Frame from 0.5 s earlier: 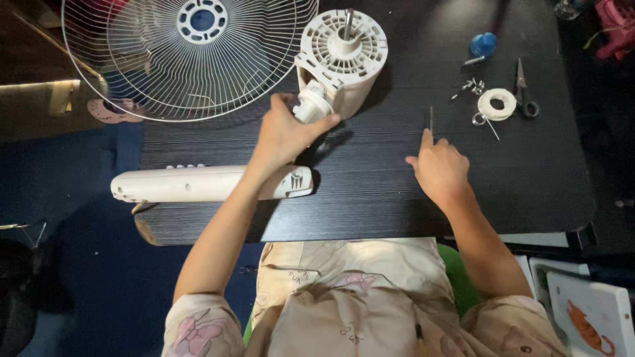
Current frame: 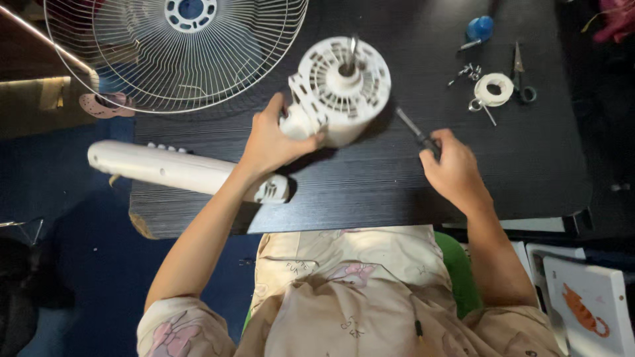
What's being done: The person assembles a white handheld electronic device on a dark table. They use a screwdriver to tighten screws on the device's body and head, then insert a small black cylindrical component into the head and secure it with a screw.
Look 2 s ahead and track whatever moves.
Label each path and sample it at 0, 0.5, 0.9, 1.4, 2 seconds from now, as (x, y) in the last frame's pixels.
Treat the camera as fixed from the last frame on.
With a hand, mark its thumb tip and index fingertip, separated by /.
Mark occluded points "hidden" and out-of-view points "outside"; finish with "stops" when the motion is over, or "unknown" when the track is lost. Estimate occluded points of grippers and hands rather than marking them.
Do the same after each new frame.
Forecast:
white fan motor head: (339, 93) (371, 177) (370, 177) (369, 179) (365, 177)
white fan column with buttons: (189, 172) (194, 167) (185, 169) (183, 174) (176, 184)
black-handled screwdriver: (423, 137) (440, 147) (440, 139) (427, 138) (424, 141)
left hand: (321, 137)/(293, 114) (322, 212)/(309, 170) (309, 198)/(311, 167) (316, 192)/(312, 166) (257, 219)/(232, 153)
right hand: (423, 148)/(431, 141) (422, 149)/(419, 152) (436, 153)/(442, 138) (427, 149)/(434, 138) (418, 162)/(444, 134)

